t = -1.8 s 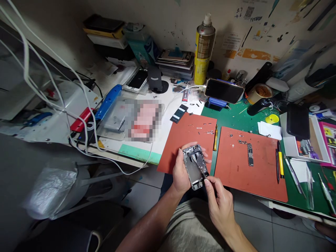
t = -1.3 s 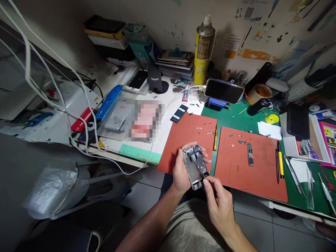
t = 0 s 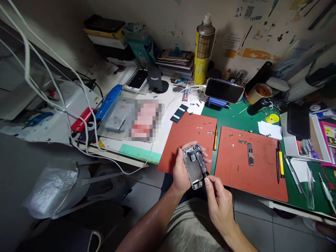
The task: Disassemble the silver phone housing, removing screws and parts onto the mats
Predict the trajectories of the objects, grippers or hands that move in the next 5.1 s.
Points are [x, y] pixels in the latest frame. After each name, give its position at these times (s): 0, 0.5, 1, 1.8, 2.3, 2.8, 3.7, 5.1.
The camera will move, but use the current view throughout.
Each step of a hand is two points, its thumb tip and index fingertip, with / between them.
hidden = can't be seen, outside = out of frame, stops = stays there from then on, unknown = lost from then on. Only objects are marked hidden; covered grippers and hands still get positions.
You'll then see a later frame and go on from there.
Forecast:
metal tweezers: [311, 189] [311, 189] [311, 189] [311, 189] [311, 189] [311, 189] [311, 189] [326, 184]
right hand: [208, 182]/[204, 183] [207, 181]/[203, 182] [206, 181]/[203, 181] [206, 181]/[202, 180] [207, 181]/[204, 179] [207, 181]/[204, 178] [207, 182]/[204, 183] [323, 193]/[316, 191]

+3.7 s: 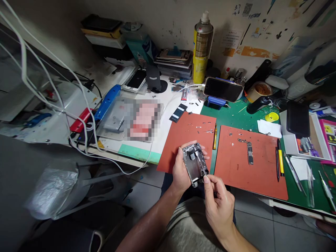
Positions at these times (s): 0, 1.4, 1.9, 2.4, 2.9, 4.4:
metal tweezers: [311, 188] [327, 182] [304, 182] [272, 182] [226, 206] [195, 194]
right hand: [206, 181]/[204, 182] [323, 191]/[316, 189] unknown

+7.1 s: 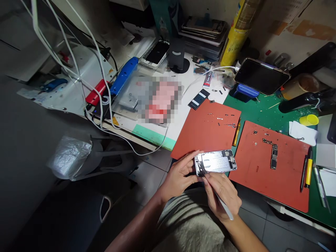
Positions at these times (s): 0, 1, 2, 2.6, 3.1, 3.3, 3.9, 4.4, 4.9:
metal tweezers: [217, 195] [214, 193] [217, 191] [216, 190] [212, 189] [212, 188] [212, 186] [211, 187] [229, 183]
right hand: [206, 181]/[205, 177] [205, 181]/[205, 178] [208, 181]/[209, 177] [208, 179]/[207, 176] [204, 180]/[205, 177] [204, 180]/[204, 176] [204, 180]/[205, 176] [203, 180]/[205, 177] [218, 181]/[220, 174]

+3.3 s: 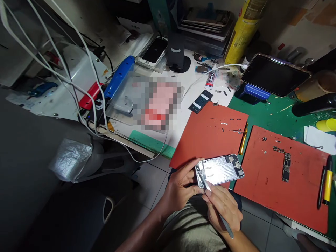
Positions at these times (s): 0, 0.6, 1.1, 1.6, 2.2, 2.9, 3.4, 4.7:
silver phone housing: [219, 171] [220, 170] [221, 170] [219, 170] [218, 184] [232, 185] hidden [216, 210]
metal tweezers: [216, 206] [216, 204] [214, 204] [236, 203] [255, 206] [250, 197] [277, 216] outside
left hand: [206, 190]/[202, 160] [207, 188]/[202, 160] [209, 189]/[203, 161] [208, 192]/[202, 158] [201, 192]/[200, 158] [216, 181]/[224, 174] unknown
right hand: [207, 194]/[207, 193] [206, 194]/[208, 192] [205, 193]/[208, 193] [223, 198]/[226, 191] [262, 209]/[250, 199] [254, 202]/[245, 191] [284, 221]/[273, 209] outside/[292, 240]

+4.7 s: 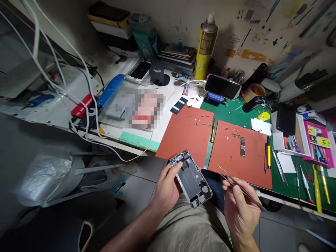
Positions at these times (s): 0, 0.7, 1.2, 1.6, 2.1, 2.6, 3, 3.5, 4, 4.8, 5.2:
silver phone housing: [191, 179] [195, 167] [197, 173] [199, 172] [200, 174] [200, 176] [201, 176] [201, 177] stops
metal tweezers: [242, 189] [237, 181] [229, 182] [233, 185] [222, 185] [220, 182] [221, 181] [221, 181] [220, 182] [218, 180] [217, 181]
left hand: [182, 162]/[184, 162] [188, 149]/[191, 140] [187, 148]/[199, 144] [188, 148]/[199, 145] [188, 148]/[199, 147] [195, 152]/[200, 150] [202, 157]/[199, 152] stops
right hand: [235, 188]/[236, 182] [223, 178]/[228, 173] [217, 184]/[222, 172] [220, 184]/[222, 176] [215, 180]/[214, 177] [213, 179]/[214, 175] [215, 178]/[216, 174] [216, 179]/[217, 174] [212, 179]/[215, 175] [212, 178]/[214, 174] [210, 180]/[213, 174]

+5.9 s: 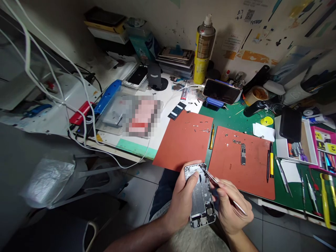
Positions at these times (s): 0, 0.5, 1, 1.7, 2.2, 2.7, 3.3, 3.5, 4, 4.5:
silver phone housing: [200, 195] [199, 195] [197, 190] [181, 162] [177, 161] [181, 154] [178, 149] stops
metal tweezers: [225, 193] [226, 180] [229, 175] [224, 155] [207, 151] [206, 156] [209, 164] [211, 166] [233, 178] [238, 172]
small black flex cable: [203, 168] [205, 166] [211, 163] [218, 144] [200, 140] [198, 142] [202, 146] [204, 146] [202, 140] [201, 138]
left hand: [200, 170]/[198, 164] [201, 170]/[199, 163] [199, 167]/[197, 161] [186, 151]/[176, 138] [180, 149]/[173, 137] [182, 144]/[182, 136] [205, 141]/[203, 142] [207, 143]/[205, 146] [203, 137]/[203, 140] [212, 153]/[213, 154]
right hand: [217, 188]/[219, 185] [225, 178]/[221, 177] [231, 172]/[224, 176] [219, 163]/[220, 158] [204, 156]/[198, 150] [207, 161]/[199, 153] [209, 170]/[204, 162] [210, 172]/[207, 164] [225, 178]/[229, 173] [241, 175]/[237, 170]

